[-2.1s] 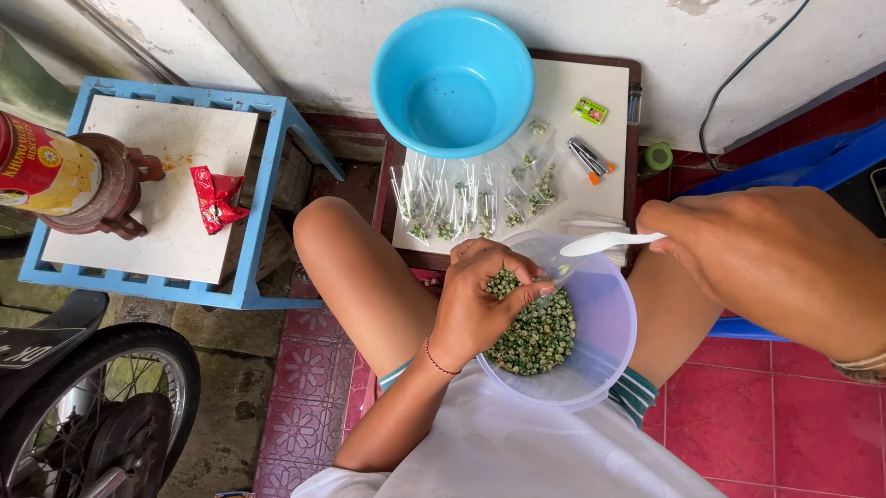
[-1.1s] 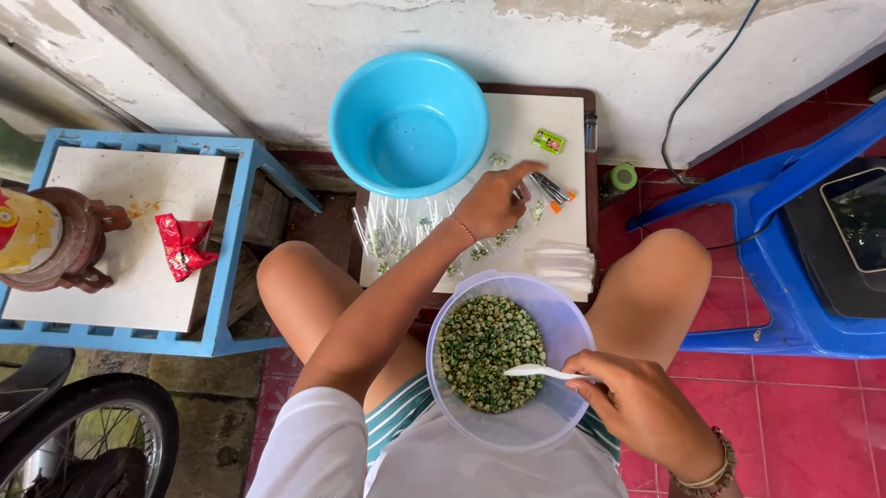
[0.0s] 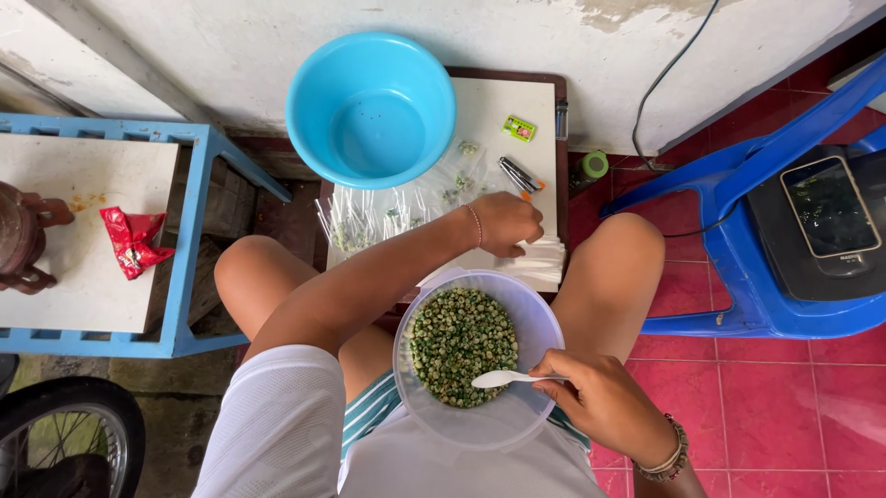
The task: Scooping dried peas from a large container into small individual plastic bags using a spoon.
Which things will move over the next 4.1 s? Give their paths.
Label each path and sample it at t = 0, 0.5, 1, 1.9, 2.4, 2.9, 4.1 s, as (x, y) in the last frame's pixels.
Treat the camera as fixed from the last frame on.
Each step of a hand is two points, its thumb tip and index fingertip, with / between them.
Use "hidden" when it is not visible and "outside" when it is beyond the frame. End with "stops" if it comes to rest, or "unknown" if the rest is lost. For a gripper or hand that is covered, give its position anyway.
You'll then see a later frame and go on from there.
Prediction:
white plastic spoon: (514, 378) (511, 375) (511, 375) (515, 370) (471, 348) (473, 330) (477, 359)
small clear plastic bag: hidden hidden (537, 251) (496, 209) (437, 270) (468, 301) (489, 323)
left hand: (518, 253)/(518, 240) (517, 267)/(520, 261) (523, 235)/(529, 237) (484, 233)/(478, 208) (439, 266)/(448, 266) (455, 299)/(474, 289) (461, 348)/(478, 340)
right hand: (535, 385)/(537, 384) (535, 379)/(538, 384) (534, 379)/(538, 382) (540, 374)/(556, 384) (522, 350)/(504, 349) (516, 333)/(497, 328) (482, 334)/(482, 330)

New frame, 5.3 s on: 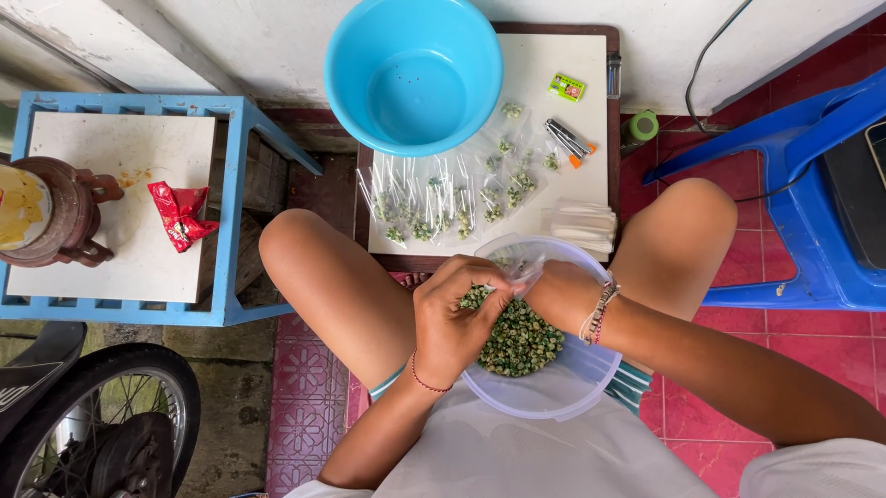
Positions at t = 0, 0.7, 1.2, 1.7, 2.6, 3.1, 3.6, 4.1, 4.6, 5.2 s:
white plastic spoon: hidden (511, 291) (510, 292) (510, 305) (581, 273) (571, 310) hidden hidden hidden hidden
small clear plastic bag: (522, 273) (522, 279) (521, 279) (518, 277) (540, 298) (499, 284) (512, 285) stops
left hand: (516, 281)/(506, 289) (509, 277)/(499, 276) (506, 277)/(495, 278) (502, 274)/(489, 278) (524, 305)/(507, 313) (484, 286)/(469, 298) (503, 288)/(483, 300) stops
right hand: (511, 290)/(527, 300) (518, 274)/(522, 293) (519, 284)/(528, 298) (549, 307)/(533, 310) (704, 320)/(630, 284) (637, 335)/(605, 321) (532, 292)/(541, 306) (538, 295)/(545, 307) (530, 298)/(542, 305) (513, 292)/(527, 301)

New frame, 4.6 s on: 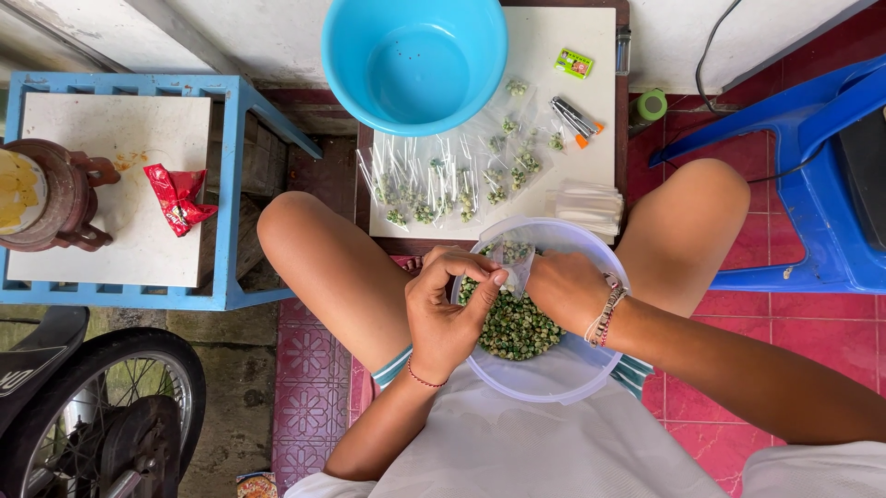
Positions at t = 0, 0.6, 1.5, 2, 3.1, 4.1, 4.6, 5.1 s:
white plastic spoon: hidden hidden (495, 287) hidden (501, 293) (584, 259) (588, 293) (556, 290)
small clear plastic bag: (514, 267) (515, 267) (502, 265) (511, 265) (503, 269) (539, 289) (500, 276) (507, 271)
left hand: (505, 270)/(486, 284) (506, 271)/(488, 283) (495, 265)/(475, 277) (504, 266)/(484, 278) (497, 269)/(474, 281) (527, 292)/(510, 296) (492, 274)/(471, 277) (500, 274)/(477, 278)
right hand: (534, 280)/(546, 288) (517, 275)/(531, 283) (523, 286)/(529, 293) (514, 279)/(507, 277) (532, 284)/(529, 299) (666, 269)/(622, 254) (639, 323)/(604, 299) (533, 278)/(528, 281)

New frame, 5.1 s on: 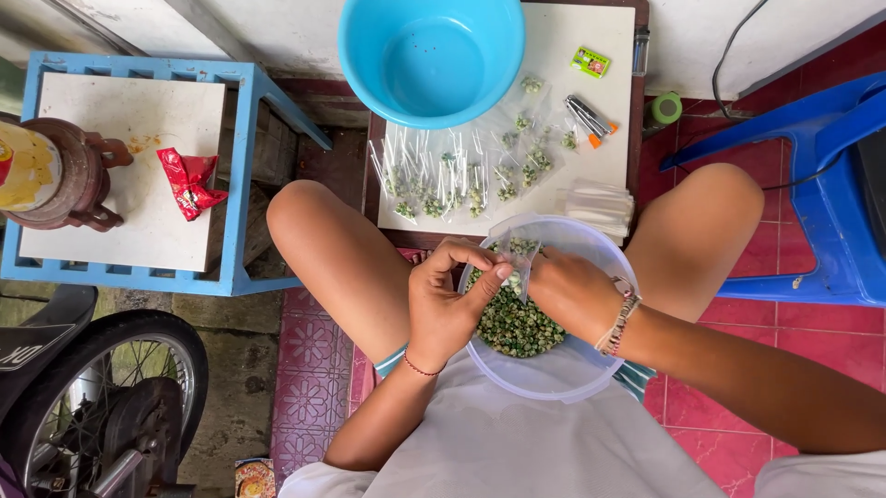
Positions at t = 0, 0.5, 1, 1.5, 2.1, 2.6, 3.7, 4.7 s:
white plastic spoon: (566, 288) (540, 284) (517, 281) (577, 305) (627, 248) (606, 243) (567, 302) (553, 317)
small clear plastic bag: (519, 266) (520, 266) (517, 267) (522, 270) (555, 277) (552, 277) (448, 161) hidden
left hand: (512, 268)/(488, 271) (511, 268)/(490, 272) (510, 267)/(488, 274) (511, 269)/(492, 273) (544, 278)/(527, 287) (547, 277)/(531, 284) (455, 147)/(450, 160) (468, 168)/(479, 165)
right hand: (542, 275)/(538, 277) (525, 277)/(505, 266) (551, 287)/(513, 267) (620, 325)/(585, 310) (696, 260)/(653, 239) (676, 260)/(637, 241) (605, 320)/(586, 302) (596, 327)/(573, 314)

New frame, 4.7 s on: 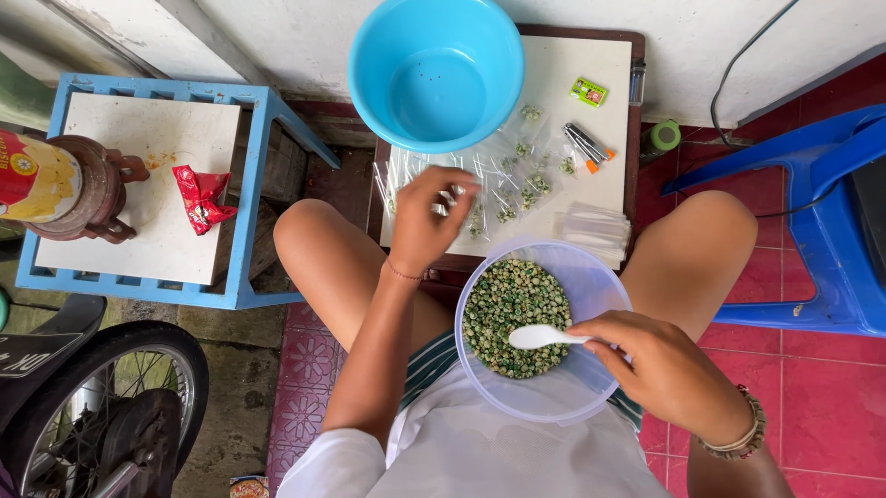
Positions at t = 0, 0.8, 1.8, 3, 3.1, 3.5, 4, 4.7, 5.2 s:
white plastic spoon: (548, 336) (523, 365) (531, 342) (518, 287) (517, 285) (506, 282) (510, 282) (512, 285) (515, 289)
small clear plastic bag: hidden (600, 223) (558, 161) (447, 254) (455, 260) (477, 275) (476, 274) (463, 276) (459, 270)
left hand: (468, 190)/(478, 188) (581, 228)/(583, 226) (534, 174)/(546, 163) (432, 254)/(439, 248) (438, 261)/(445, 255) (476, 278)/(465, 262) (469, 271)/(467, 259) (460, 278)/(454, 265) (441, 269)/(429, 247)
right hand: (591, 348)/(568, 334) (566, 366)/(545, 361) (571, 351)/(550, 340) (556, 290)/(545, 286) (553, 288)/(545, 283) (539, 289)/(527, 280) (544, 292)/(536, 288) (548, 294)/(539, 288) (553, 297)/(536, 287)

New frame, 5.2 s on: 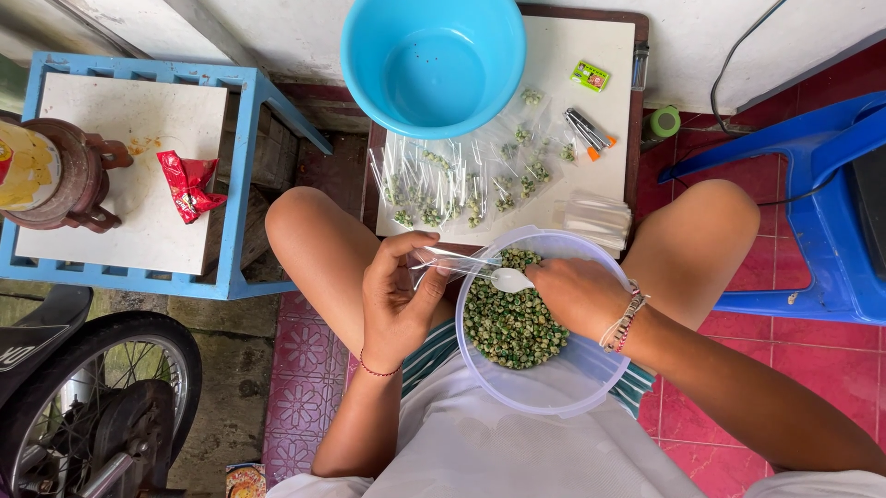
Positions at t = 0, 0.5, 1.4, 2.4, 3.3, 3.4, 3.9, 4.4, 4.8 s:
white plastic spoon: (515, 279) (508, 277) (519, 278) (521, 279) (517, 285) (521, 294) (579, 309) (604, 294) (584, 284)
small clear plastic bag: (461, 263) (471, 272) (494, 281) (497, 277) (494, 281) (497, 282) (496, 286) (503, 297) (509, 297)
left hand: (443, 262)/(430, 239) (454, 266)/(461, 258) (486, 278)/(485, 271) (496, 283)/(495, 278) (488, 280)/(487, 276) (488, 280)/(487, 276) (479, 281)/(480, 273) (491, 289)/(491, 280) (502, 302)/(497, 286)
right hand: (554, 288)/(536, 277) (548, 285)/(533, 284) (531, 282)/(520, 286) (541, 273)/(529, 280) (568, 298)/(537, 283) (576, 305)/(547, 296) (649, 341)/(604, 316) (686, 317)/(637, 295) (670, 315)/(613, 285)

